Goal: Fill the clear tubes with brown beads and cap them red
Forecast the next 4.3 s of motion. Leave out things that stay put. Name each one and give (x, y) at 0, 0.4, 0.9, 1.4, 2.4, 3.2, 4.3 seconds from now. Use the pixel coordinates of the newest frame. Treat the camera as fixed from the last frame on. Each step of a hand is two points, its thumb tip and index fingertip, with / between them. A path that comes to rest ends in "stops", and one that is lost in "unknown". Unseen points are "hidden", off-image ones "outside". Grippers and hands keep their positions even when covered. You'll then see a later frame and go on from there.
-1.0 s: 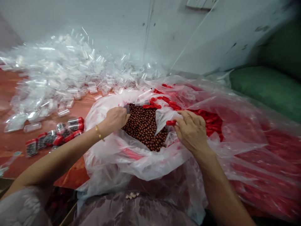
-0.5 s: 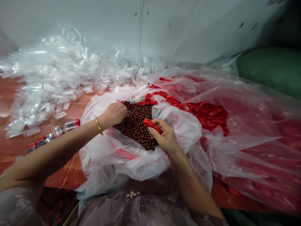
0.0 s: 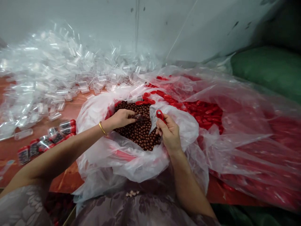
clear plastic tube: (138, 117) (134, 121) (127, 127) (131, 134) (59, 144) hidden hidden
red cap: (160, 116) (155, 117) (133, 121) (135, 131) (65, 140) hidden hidden
handful of empty clear tubes: hidden hidden hidden hidden hidden (112, 88) (128, 114)
left hand: (134, 120)/(135, 120) (138, 129)/(138, 122) (134, 131)/(131, 128) (139, 141)/(133, 138) (66, 144)/(63, 147) (106, 100)/(103, 89) (117, 114)/(122, 109)
right hand: (158, 119)/(155, 117) (157, 119)/(151, 117) (136, 126)/(129, 116) (135, 123)/(132, 126) (136, 110)/(129, 112) (126, 93)/(125, 82) (132, 92)/(130, 89)

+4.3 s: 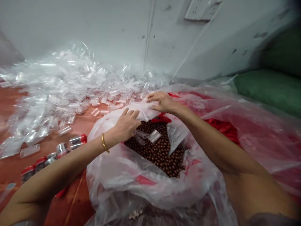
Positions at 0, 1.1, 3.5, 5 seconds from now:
clear plastic tube: hidden hidden (147, 141) (158, 141)
left hand: (133, 132)/(138, 127) (161, 154)/(156, 136) (146, 149)/(150, 146) (156, 151)/(158, 141)
right hand: (148, 108)/(145, 106) (160, 150)/(158, 153) (176, 132)/(172, 127) (169, 158)/(159, 150)

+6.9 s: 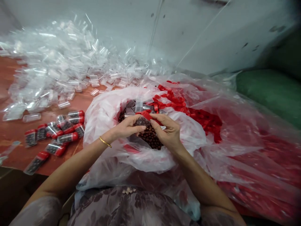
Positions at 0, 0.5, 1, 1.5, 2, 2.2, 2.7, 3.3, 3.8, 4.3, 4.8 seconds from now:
clear plastic tube: (141, 121) (140, 124) (141, 127) (144, 132) (142, 134) (124, 123) (78, 122) hidden hidden hidden hidden
red cap: (146, 116) (147, 122) (147, 126) (151, 132) (148, 133) (129, 120) (83, 119) hidden hidden hidden hidden
clear plastic tube: hidden hidden hidden hidden hidden hidden hidden hidden (142, 128) (155, 119) (145, 124)
red cap: hidden hidden hidden hidden hidden hidden (156, 113) (163, 114) (166, 110) (168, 109) (163, 111)
left hand: (149, 128)/(145, 126) (150, 132)/(146, 128) (149, 134)/(146, 130) (149, 141)/(144, 137) (145, 139)/(144, 135) (133, 127)/(129, 126) (120, 126)/(125, 123) (152, 120)/(155, 117) (138, 129)/(136, 131) (157, 126)/(159, 121) (151, 132)/(147, 127)
right hand: (151, 120)/(147, 116) (152, 129)/(146, 122) (150, 132)/(145, 120) (163, 111)/(144, 103) (155, 118)/(136, 106) (161, 111)/(156, 107) (159, 115)/(153, 111) (160, 115)/(158, 112) (166, 114)/(163, 108) (167, 113)/(164, 107) (165, 114)/(160, 109)

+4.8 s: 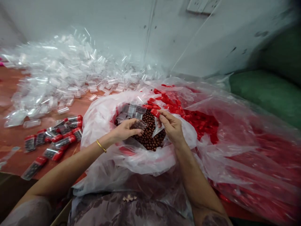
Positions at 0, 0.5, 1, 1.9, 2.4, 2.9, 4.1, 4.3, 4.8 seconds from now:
clear plastic tube: (139, 126) (138, 126) (138, 127) (121, 129) (88, 122) (60, 116) stops
red cap: (156, 113) (144, 121) (143, 123) (128, 127) (95, 121) (66, 115) stops
clear plastic tube: hidden hidden hidden hidden hidden (142, 111) (149, 121) (145, 119) (141, 124)
red cap: hidden hidden hidden (153, 105) (159, 104) (166, 110) (166, 109) (164, 109) (147, 118)
left hand: (145, 133)/(142, 129) (144, 130)/(139, 129) (144, 135)/(140, 131) (127, 131)/(122, 131) (83, 115)/(81, 111) (140, 120)/(138, 121) (153, 128)/(152, 120) (151, 128)/(149, 119) (148, 130)/(145, 127)
right hand: (159, 116)/(154, 111) (148, 126)/(142, 117) (148, 128)/(140, 122) (148, 106)/(146, 102) (158, 107)/(155, 104) (161, 114)/(159, 113) (166, 113)/(161, 115) (164, 113)/(161, 113) (152, 121)/(146, 115)

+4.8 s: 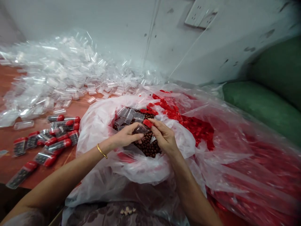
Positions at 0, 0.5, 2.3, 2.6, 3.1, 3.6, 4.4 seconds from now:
clear plastic tube: (142, 129) (138, 132) (35, 126) stops
red cap: (148, 124) (144, 130) (44, 122) stops
clear plastic tube: hidden hidden hidden (130, 129) (138, 128) (147, 125) (140, 131)
red cap: hidden hidden (164, 116) (163, 117) (163, 117) (166, 118) (144, 125)
left hand: (148, 136)/(144, 132) (145, 138)/(141, 136) (127, 128)/(131, 132) (127, 129)/(127, 129) (139, 135)/(137, 136) (151, 133)/(150, 127) (144, 136)/(141, 135)
right hand: (152, 127)/(145, 120) (148, 136)/(140, 127) (163, 121)/(163, 121) (162, 120)/(163, 122) (163, 120)/(163, 122) (163, 122)/(165, 121) (147, 129)/(143, 124)

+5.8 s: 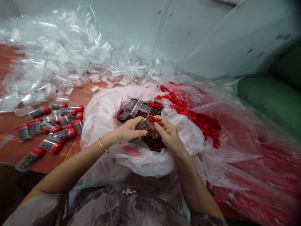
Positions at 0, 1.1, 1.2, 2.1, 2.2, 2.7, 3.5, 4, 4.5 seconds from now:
clear plastic tube: (144, 125) (145, 133) (144, 133) (73, 111) (68, 111) (43, 111) stops
red cap: (151, 119) (153, 133) (152, 133) (79, 108) (76, 107) (55, 106) stops
clear plastic tube: hidden hidden hidden (139, 125) (139, 125) (140, 123) (150, 115) (142, 121) (140, 115)
red cap: hidden hidden hidden (151, 104) (151, 105) (171, 117) (181, 113) (174, 114) (146, 131)
left hand: (152, 134)/(147, 127) (152, 142)/(144, 137) (151, 141)/(143, 137) (88, 113)/(80, 112) (79, 106)/(71, 101) (140, 128)/(140, 129) (156, 123)/(158, 117) (151, 131)/(147, 120) (147, 122)/(146, 114)
right hand: (154, 122)/(150, 119) (165, 114)/(149, 109) (165, 111)/(145, 105) (155, 106)/(153, 104) (156, 106)/(153, 105) (171, 119)/(164, 113) (177, 116)/(175, 110) (173, 119)/(169, 114) (152, 132)/(152, 134)

